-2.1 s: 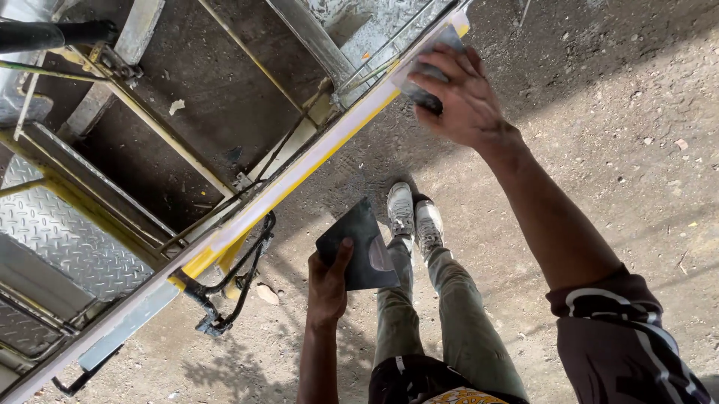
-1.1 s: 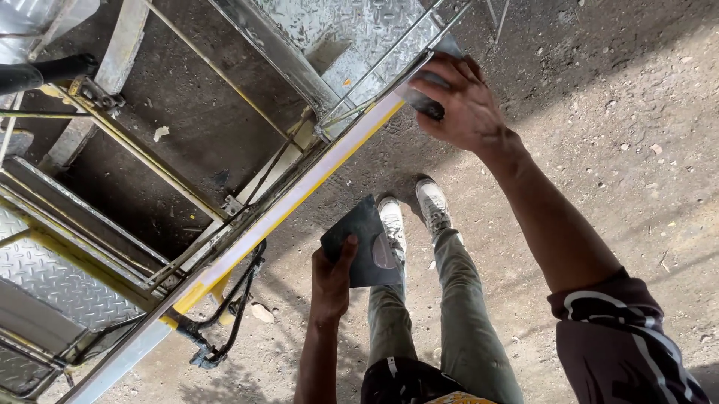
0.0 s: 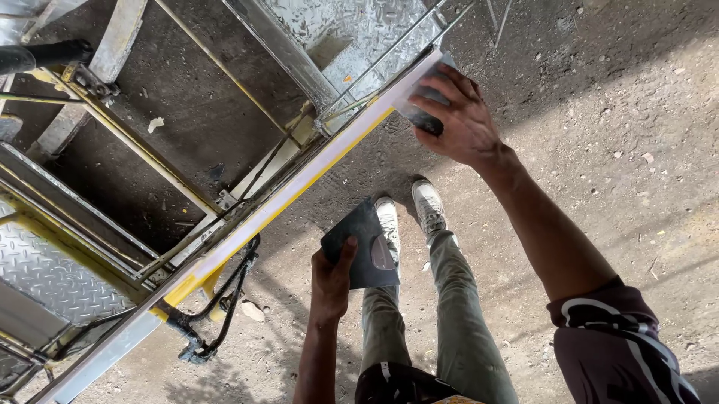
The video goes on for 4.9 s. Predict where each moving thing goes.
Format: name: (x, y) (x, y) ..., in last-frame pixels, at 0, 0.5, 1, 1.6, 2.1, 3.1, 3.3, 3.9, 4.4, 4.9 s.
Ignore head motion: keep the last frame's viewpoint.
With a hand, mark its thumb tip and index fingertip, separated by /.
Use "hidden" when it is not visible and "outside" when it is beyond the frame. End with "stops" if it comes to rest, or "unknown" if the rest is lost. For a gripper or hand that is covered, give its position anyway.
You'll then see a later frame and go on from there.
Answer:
large metal scraper with pink filler: (362, 248) (372, 235) (454, 320) outside outside outside outside outside outside outside
small metal putty spreader with black grip: (427, 95) (435, 263) (623, 360) outside outside outside outside outside outside outside
left hand: (352, 239)/(350, 260) (369, 234)/(378, 233) (450, 323)/(452, 323) outside outside outside outside outside outside outside
right hand: (419, 130)/(415, 99) (433, 303)/(418, 278) (567, 399)/(573, 373) outside outside outside outside outside outside outside

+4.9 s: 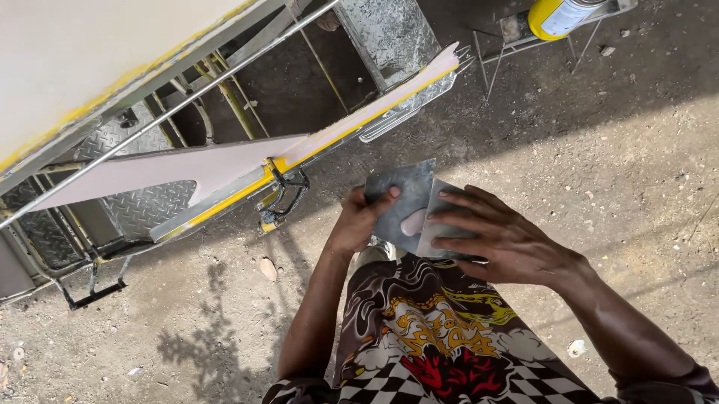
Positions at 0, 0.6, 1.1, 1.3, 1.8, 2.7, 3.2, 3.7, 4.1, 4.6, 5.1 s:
large metal scraper with pink filler: (400, 206) (390, 200) (373, 180) (383, 182) (399, 242) (294, 388) (192, 389) (117, 367) (147, 330) (175, 339) (173, 337)
small metal putty spreader with black grip: (452, 222) (438, 146) (408, 147) (434, 154) (455, 230) outside (261, 364) (139, 369) (185, 251) (197, 227) (194, 233)
left hand: (395, 194)/(398, 198) (383, 188)/(386, 189) (368, 169)/(371, 174) (378, 172)/(382, 176) (383, 239)/(390, 235) (287, 397)/(299, 382) (173, 391)/(188, 380) (102, 367)/(121, 364) (141, 327)/(150, 329) (170, 335)/(178, 339) (167, 333)/(178, 337)
right hand: (458, 266)/(436, 244) (460, 132)/(439, 130) (426, 138)/(409, 136) (456, 143)/(436, 141) (467, 263)/(452, 245) outside (284, 394)/(258, 386) (159, 399)/(135, 396) (187, 263)/(182, 246) (193, 238)/(192, 221) (195, 244)/(191, 228)

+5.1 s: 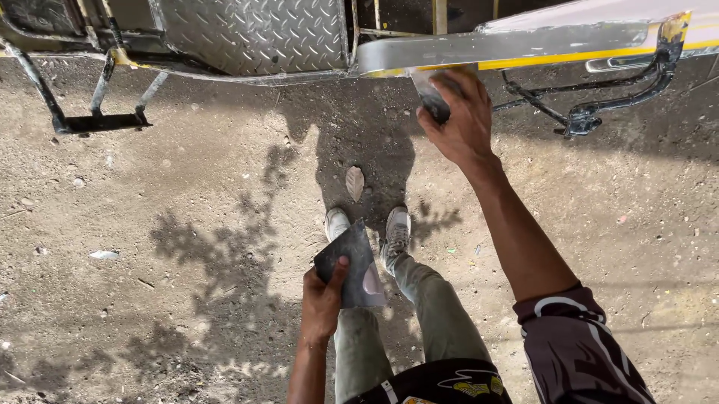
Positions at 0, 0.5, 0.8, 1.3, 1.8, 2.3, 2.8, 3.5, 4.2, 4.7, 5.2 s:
large metal scraper with pink filler: (351, 267) (352, 264) (356, 266) (344, 269) (345, 274) (348, 273) (407, 205) (392, 225) (375, 260) (381, 253) (383, 255)
small metal putty spreader with black grip: (436, 92) (418, 82) (419, 86) (414, 81) (418, 103) (425, 85) (463, 229) (486, 112) (468, 108) (492, 94) (522, 86)
left hand: (346, 259)/(355, 270) (347, 257)/(355, 272) (350, 258)/(359, 269) (338, 263)/(348, 279) (340, 268)/(348, 283) (343, 266)/(351, 285) (396, 203)/(405, 209) (387, 219)/(392, 226) (371, 254)/(375, 269) (378, 245)/(380, 260) (379, 247)/(384, 259)
right hand: (421, 114)/(434, 81) (396, 96)/(417, 67) (394, 96)/(415, 70) (384, 89)/(411, 67) (399, 126)/(410, 94) (408, 103)/(424, 72) (464, 278)/(455, 247) (473, 136)/(484, 100) (447, 126)/(461, 98) (479, 111)/(492, 81) (497, 113)/(510, 81)

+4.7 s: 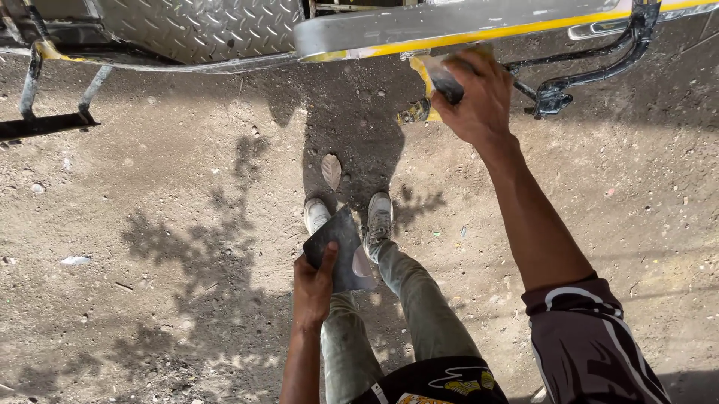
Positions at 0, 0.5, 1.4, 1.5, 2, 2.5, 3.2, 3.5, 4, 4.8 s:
large metal scraper with pink filler: (339, 252) (341, 254) (469, 169) (473, 165) (368, 169) (324, 169) (329, 171) (327, 173) (328, 176) (416, 114)
small metal putty spreader with black grip: (452, 73) (485, 62) (526, 233) (509, 222) (512, 55) (513, 39) (498, 43) (488, 43) (515, 38) (479, 182)
left hand: (334, 244)/(340, 258) (336, 246)/(344, 258) (475, 157)/(466, 163) (479, 157)/(468, 164) (369, 149)/(366, 146) (326, 150)/(324, 150) (334, 153)/(329, 158) (331, 156)/(325, 164) (333, 159)/(326, 167) (428, 106)/(416, 102)
right hand: (439, 93)/(450, 58) (460, 94)/(472, 58) (522, 276)/(522, 244) (512, 270)/(510, 243) (479, 95)/(516, 53) (478, 68)/(526, 16) (464, 69)/(508, 23) (461, 73)/(495, 33) (484, 64)/(530, 16) (458, 220)/(481, 192)

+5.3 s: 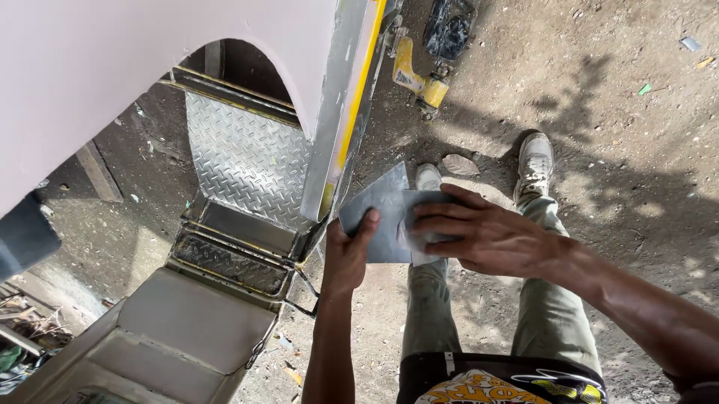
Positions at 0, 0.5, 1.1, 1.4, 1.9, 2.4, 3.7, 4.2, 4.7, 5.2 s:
large metal scraper with pink filler: (376, 218) (351, 240) (348, 248) (339, 259) (332, 265) (330, 267) (357, 246) (420, 215) (441, 231) (423, 234)
small metal putty spreader with black grip: (428, 227) (372, 111) (393, 136) (358, 145) (362, 162) (379, 164) (412, 254) (459, 235) (525, 217) (521, 219)
left hand: (376, 217)/(380, 219) (337, 236)/(339, 232) (336, 244)/(341, 239) (326, 255)/(329, 248) (321, 262)/(324, 253) (319, 264)/(324, 258) (344, 242)/(346, 226) (420, 222)/(417, 198) (421, 227)/(424, 218) (407, 225)/(414, 223)
right hand: (463, 267)/(426, 250) (378, 150)/(361, 121) (402, 168)/(384, 143) (360, 177)/(342, 149) (368, 193)/(354, 167) (375, 183)/(368, 167) (416, 306)/(395, 283) (459, 281)/(436, 255) (533, 268)/(509, 248) (556, 261)/(507, 234)

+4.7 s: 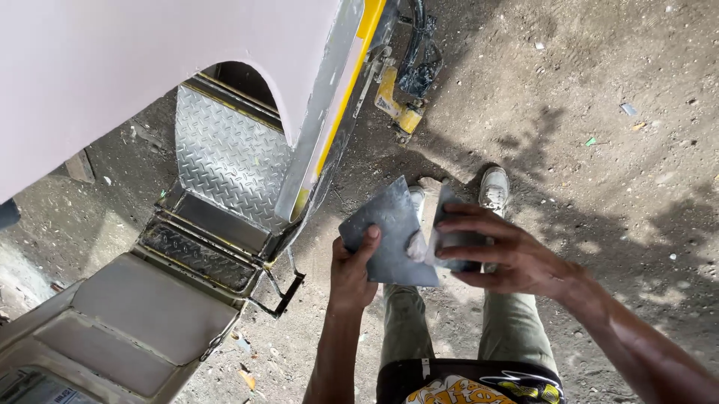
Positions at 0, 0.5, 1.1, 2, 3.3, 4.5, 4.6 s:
large metal scraper with pink filler: (389, 236) (374, 237) (324, 238) (365, 205) (316, 233) (327, 237) (327, 236)
small metal putty spreader with black grip: (455, 230) (455, 232) (356, 102) (457, 198) (360, 70) (369, 53) (368, 52)
left hand: (372, 231)/(377, 223) (361, 228)/(368, 227) (313, 229)/(318, 231) (345, 194)/(352, 180) (303, 225)/(306, 221) (315, 228)/(323, 229) (315, 228)/(323, 229)
right hand: (458, 273)/(438, 253) (479, 270)/(442, 243) (363, 139)/(352, 101) (450, 243)/(436, 219) (366, 108)/(357, 74) (365, 78)/(360, 57) (367, 78)/(364, 59)

